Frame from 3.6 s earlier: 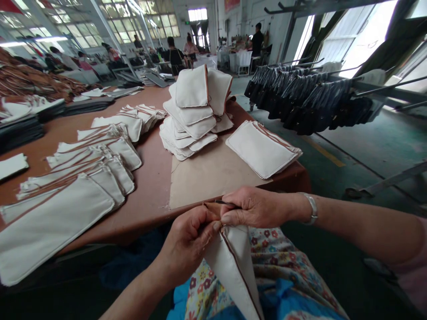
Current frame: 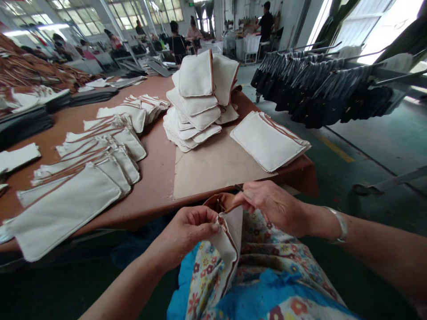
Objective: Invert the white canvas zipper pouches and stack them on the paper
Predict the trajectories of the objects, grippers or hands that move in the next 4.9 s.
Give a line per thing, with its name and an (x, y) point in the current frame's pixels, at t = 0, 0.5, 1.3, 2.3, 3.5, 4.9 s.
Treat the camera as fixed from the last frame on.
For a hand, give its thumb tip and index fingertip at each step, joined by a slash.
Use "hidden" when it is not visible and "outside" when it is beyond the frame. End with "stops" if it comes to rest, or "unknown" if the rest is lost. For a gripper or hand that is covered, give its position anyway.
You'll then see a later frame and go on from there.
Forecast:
white canvas zipper pouch: (227, 244) (229, 249) (236, 251) (235, 252) (241, 250) (247, 251)
red-handled metal tool: (246, 193) (254, 237) (254, 203) (237, 205) (260, 216) (249, 209)
left hand: (224, 225)/(222, 228) (230, 228)/(225, 227) (237, 226)/(234, 234) (225, 218)/(226, 224) (227, 222)/(228, 224) (231, 219)/(235, 224)
right hand: (241, 201)/(245, 219) (239, 234)/(249, 253) (240, 216)/(237, 208) (236, 215)/(235, 217) (236, 217)/(234, 220) (248, 226)/(249, 226)

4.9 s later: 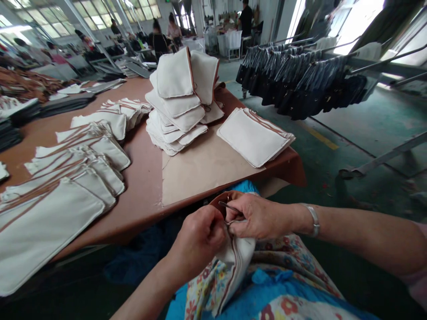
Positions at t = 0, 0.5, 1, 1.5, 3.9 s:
white canvas zipper pouch: (236, 253) (230, 254) (227, 253) (225, 251) (196, 77)
red-handled metal tool: (235, 211) (239, 208) (245, 218) (238, 215) (286, 121)
left hand: (218, 223)/(222, 228) (227, 227)/(223, 236) (230, 217)/(224, 231) (221, 214)/(219, 227) (230, 165)/(223, 163)
right hand: (234, 228)/(235, 228) (230, 221)/(231, 224) (237, 233)/(229, 227) (244, 220)/(234, 217) (272, 121)/(282, 129)

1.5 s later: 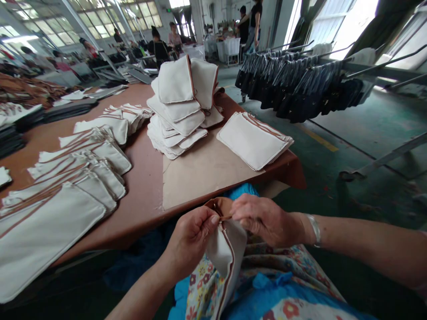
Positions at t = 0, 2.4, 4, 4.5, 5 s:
white canvas zipper pouch: (225, 253) (195, 84) (211, 119) (224, 75) (186, 73)
white canvas zipper pouch: (252, 141) (252, 141) hidden hidden (205, 177)
stack of white canvas pouches: (255, 141) (248, 141) hidden hidden (206, 172)
red-handled metal tool: (237, 217) (284, 125) (222, 127) (204, 73) (209, 103)
left hand: (220, 217)/(219, 230) (229, 168)/(223, 166) unknown
right hand: (243, 223)/(234, 220) (270, 125)/(280, 132) (207, 108)/(213, 107) (195, 65)/(197, 61) (205, 110)/(206, 113)

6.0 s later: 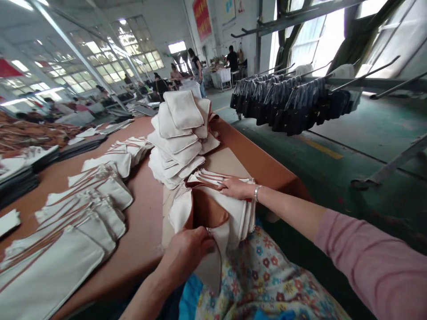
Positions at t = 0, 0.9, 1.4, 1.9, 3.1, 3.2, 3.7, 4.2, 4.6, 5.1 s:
white canvas zipper pouch: (200, 231) outside outside outside outside outside outside outside outside outside
stack of white canvas pouches: (223, 204) (208, 211) stops
red-handled metal tool: (243, 197) (169, 284) (186, 285) (195, 289) (195, 267) (196, 266) (197, 267) (202, 280) (206, 275) (195, 230)
left hand: (208, 240)/(204, 246) outside (154, 309)/(159, 308) (163, 306)/outside (183, 293)/(181, 303) (183, 294)/(181, 304) (185, 296)/(179, 309) (189, 294)/(187, 299) (193, 289)/(191, 298) (216, 315)/outside
right hand: (222, 194)/(219, 195) outside/(129, 314) (171, 300)/(176, 303) (178, 301)/(189, 309) (186, 288)/(191, 296) (186, 288)/(191, 297) (189, 284)/(192, 295) (196, 291)/(208, 287) (208, 293)/(210, 289) (192, 241)/(201, 243)

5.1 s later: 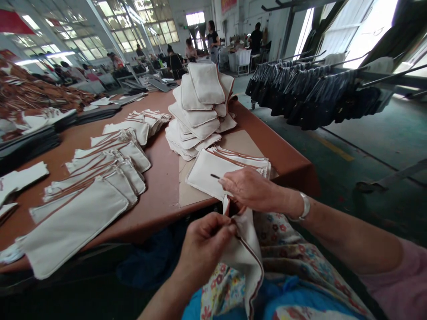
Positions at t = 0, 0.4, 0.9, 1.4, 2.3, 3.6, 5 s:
white canvas zipper pouch: (243, 251) (230, 251) (230, 248) (233, 256) (240, 253) (211, 261) (233, 246)
red-handled metal tool: (223, 181) (231, 198) (241, 200) (242, 211) (250, 208) (245, 203) (237, 197)
left hand: (243, 238)/(241, 243) (224, 218)/(225, 226) (219, 213)/(221, 225) (230, 219)/(223, 235) (205, 202)/(218, 236) (191, 249)/(193, 244) (227, 217)/(226, 231)
right hand: (221, 187)/(226, 193) (223, 225)/(220, 214) (228, 215)/(224, 218) (238, 229)/(230, 225) (233, 217)/(238, 224) (231, 219)/(231, 218) (229, 219)/(230, 216)

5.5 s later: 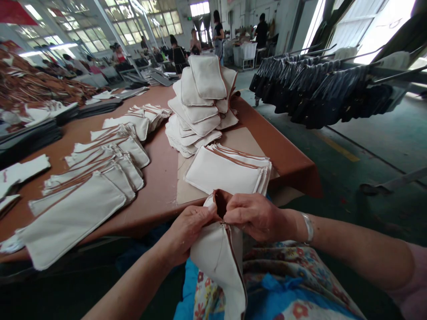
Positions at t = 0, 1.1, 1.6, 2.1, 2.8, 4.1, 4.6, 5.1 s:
white canvas zipper pouch: (220, 253) (233, 257) (206, 215) (173, 76) (190, 81) stops
white canvas zipper pouch: (223, 172) (223, 172) (223, 172) (223, 172) (221, 176) (173, 250) (178, 293) (191, 276)
red-handled metal tool: (239, 215) (251, 208) (228, 128) (214, 79) (264, 146) (208, 208) (206, 235) (208, 216)
right hand: (234, 223)/(228, 228) (233, 224)/(242, 228) (194, 245)/(189, 215) (197, 58)/(200, 69) (249, 139)/(250, 141) (206, 237)/(192, 231) (193, 255)/(195, 254) (195, 236)/(202, 238)

